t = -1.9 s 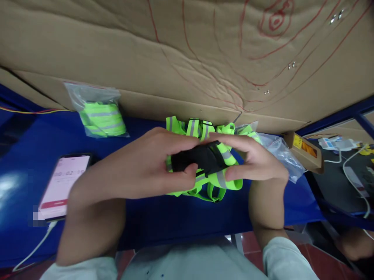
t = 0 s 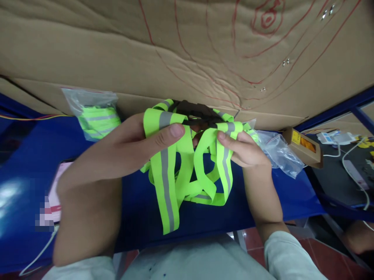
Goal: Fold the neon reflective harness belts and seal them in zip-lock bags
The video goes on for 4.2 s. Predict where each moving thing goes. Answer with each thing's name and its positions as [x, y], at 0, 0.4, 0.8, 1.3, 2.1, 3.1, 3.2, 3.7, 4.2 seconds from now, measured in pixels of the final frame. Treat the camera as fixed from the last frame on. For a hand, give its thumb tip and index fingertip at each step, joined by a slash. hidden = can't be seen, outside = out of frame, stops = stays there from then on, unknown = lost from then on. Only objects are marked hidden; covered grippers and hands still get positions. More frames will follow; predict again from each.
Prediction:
neon reflective harness belt: [190, 156] [206, 157] [214, 148] [206, 147] [196, 166] [207, 154] [212, 151] [202, 147] [212, 143]
left hand: [193, 124]/[196, 141] [223, 146]/[217, 128] [227, 155]/[231, 126] [218, 140]/[218, 135] [219, 162]/[219, 153] [224, 167]/[229, 160] [223, 172]/[228, 168] [218, 160]/[217, 165] [217, 169]/[220, 169]
right hand: [215, 133]/[205, 137] [226, 125]/[220, 132] [257, 106]/[222, 122] unknown

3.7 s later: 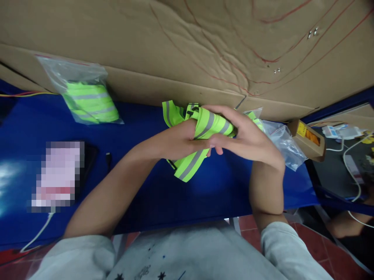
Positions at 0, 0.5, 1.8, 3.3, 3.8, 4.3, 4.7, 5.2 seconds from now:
neon reflective harness belt: [205, 134] [216, 129] [224, 126] [211, 125] [228, 115] [213, 128] [245, 88] [194, 105]
left hand: [223, 149]/[220, 155] [220, 159]/[223, 159] [236, 171]/[243, 168] [220, 146]/[213, 142] [223, 156]/[224, 156] [214, 153]/[211, 139] [213, 118]/[196, 69] [166, 78]/[198, 85]
right hand: [210, 126]/[198, 114] [225, 103]/[218, 101] [219, 122]/[224, 92] [204, 141]/[203, 101] [225, 109]/[230, 95] [224, 106]/[206, 115] [258, 80]/[260, 81] [187, 122]/[194, 100]

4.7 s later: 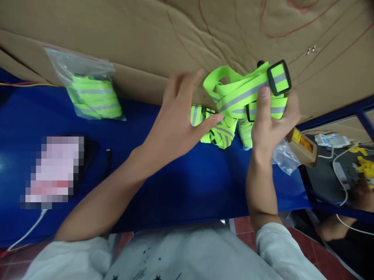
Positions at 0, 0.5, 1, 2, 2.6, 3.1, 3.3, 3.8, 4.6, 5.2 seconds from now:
neon reflective harness belt: [251, 95] [204, 107] [195, 124] [203, 126] [214, 105] [190, 136] [202, 153] [200, 167] [196, 154] [190, 148]
clear zip-lock bag: [286, 156] [286, 156] [286, 156] [286, 156] [286, 156] [283, 144] [287, 112] [210, 129] [204, 119] [198, 97]
left hand: [220, 120]/[207, 73] [179, 80]/[208, 88] [185, 85]/[198, 101] [197, 90]/[197, 103] [228, 111]/[221, 103] [202, 144]/[195, 128] [208, 165]/[200, 145] [210, 174]/[208, 155] [204, 155]/[189, 145] [188, 140]/[186, 131]
right hand: [265, 88]/[265, 89] [196, 122]/[204, 102] [191, 143]/[185, 118] [197, 130]/[197, 107] [224, 126]/[231, 98] [276, 137]/[279, 145] [262, 137]/[261, 134] [211, 155]/[207, 152] [216, 154]/[207, 151] [203, 162]/[210, 142]

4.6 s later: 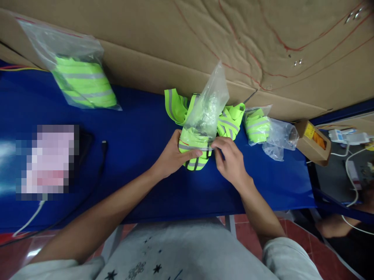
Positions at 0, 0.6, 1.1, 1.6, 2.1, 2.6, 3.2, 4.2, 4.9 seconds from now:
neon reflective harness belt: [196, 149] [190, 143] [194, 144] [198, 141] [194, 148] [186, 136] [189, 128] [181, 144] [174, 169]
clear zip-lock bag: [206, 110] [198, 82] [190, 84] [178, 75] [175, 92] [159, 88] [180, 112] [183, 143] [175, 167]
left hand: [205, 151]/[189, 139] [187, 133]/[186, 124] [185, 134]/[190, 131] [188, 138]/[197, 134] [195, 146]/[193, 126] [194, 138]/[191, 128] [205, 149]/[205, 144] [189, 164]/[191, 136] [194, 154]/[196, 151]
right hand: [218, 150]/[208, 147] [203, 159]/[212, 136] [196, 149]/[211, 140] [202, 145]/[206, 133] [198, 151]/[201, 140] [195, 153]/[202, 135] [201, 148]/[204, 141] [189, 152]/[192, 138] [193, 162]/[195, 167]

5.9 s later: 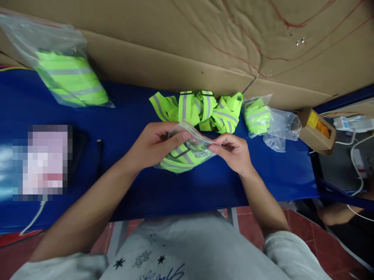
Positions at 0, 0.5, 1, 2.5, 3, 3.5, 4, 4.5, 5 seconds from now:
neon reflective harness belt: [183, 153] [181, 157] [184, 161] [192, 175] [183, 179] [181, 176] [185, 171] [185, 175] [186, 176]
clear zip-lock bag: [184, 148] [183, 150] [185, 155] [193, 171] [185, 174] [184, 172] [186, 165] [186, 171] [187, 172]
left hand: [194, 133]/[197, 141] [179, 122]/[184, 131] [186, 129]/[187, 133] [202, 146]/[201, 149] [199, 146]/[197, 154] [196, 143]/[196, 149] [186, 136]/[187, 142] [195, 145]/[194, 145] [193, 144]/[191, 145]
right hand: [208, 148]/[211, 147] [209, 145]/[214, 147] [207, 147]/[210, 149] [203, 150]/[206, 152] [213, 149]/[210, 152] [200, 158]/[202, 155] [203, 154]/[202, 153] [202, 153]/[201, 151] [199, 155]/[201, 153]

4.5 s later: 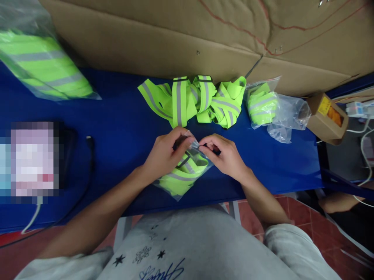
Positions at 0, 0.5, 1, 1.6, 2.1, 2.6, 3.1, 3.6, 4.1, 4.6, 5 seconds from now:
neon reflective harness belt: [183, 171] [185, 172] [183, 177] [177, 173] [176, 172] [183, 147] [157, 124] [122, 94] stops
clear zip-lock bag: [185, 166] [185, 168] [184, 174] [179, 168] [179, 167] [187, 143] [159, 121] [122, 93] stops
neon reflective harness belt: [169, 100] [169, 100] [169, 100] [169, 100] [169, 100] [169, 100] [169, 100] [174, 97] [171, 117] [155, 148] [155, 147]
left hand: [192, 140]/[192, 139] [190, 139]/[189, 140] [196, 146]/[196, 146] [190, 139]/[189, 143] [190, 137]/[189, 138] [180, 153]/[179, 116] unknown
right hand: [201, 148]/[199, 146] [198, 150]/[200, 147] [196, 154]/[204, 154] [197, 155]/[205, 152] [199, 150]/[204, 151] [220, 129]/[221, 132] [197, 148]/[201, 148] [195, 152]/[198, 152] [199, 148]/[199, 147] [198, 148]/[196, 141] [199, 148]/[194, 142]

